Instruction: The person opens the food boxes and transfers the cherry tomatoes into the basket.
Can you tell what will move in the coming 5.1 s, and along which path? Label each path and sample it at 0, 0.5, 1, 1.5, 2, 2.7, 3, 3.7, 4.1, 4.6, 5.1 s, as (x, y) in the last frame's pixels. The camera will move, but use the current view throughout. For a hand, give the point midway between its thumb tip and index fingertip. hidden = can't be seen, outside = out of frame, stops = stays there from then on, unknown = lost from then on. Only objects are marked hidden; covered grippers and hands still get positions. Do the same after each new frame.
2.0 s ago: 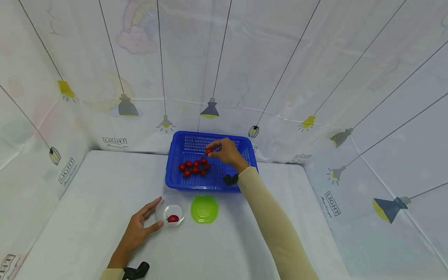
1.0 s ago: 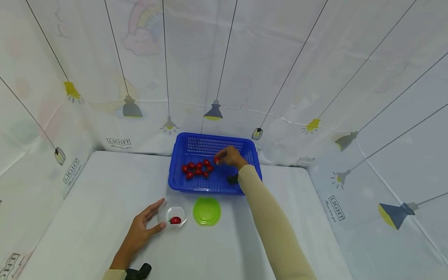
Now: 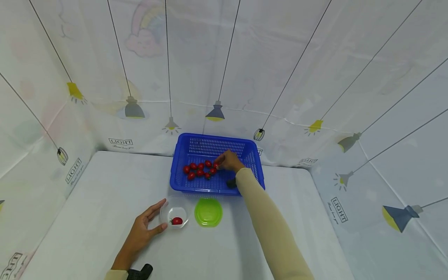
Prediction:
red cherry tomato with green stem: (177, 221) (177, 221) (177, 221) (177, 221) (177, 221) (171, 215) (171, 210) (169, 211) (168, 212) (168, 210) (172, 205)
right hand: (222, 165) (224, 153) (208, 158) (190, 188) (182, 207) (178, 213) (181, 207) (177, 210) (175, 212) (173, 210) (177, 205)

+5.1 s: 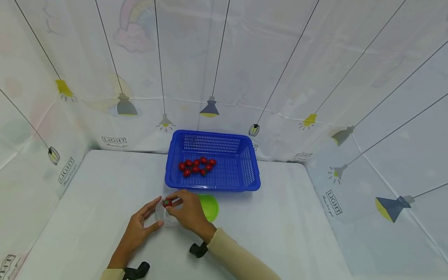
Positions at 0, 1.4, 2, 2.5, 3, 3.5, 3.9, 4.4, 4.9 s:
red cherry tomato with green stem: (167, 203) (187, 171) (204, 160) (210, 156) (213, 154) (213, 155) (215, 160) (216, 164) (217, 167)
right hand: (173, 203) (193, 172) (208, 160) (216, 156) (218, 155) (219, 156) (221, 159) (222, 163) (223, 166)

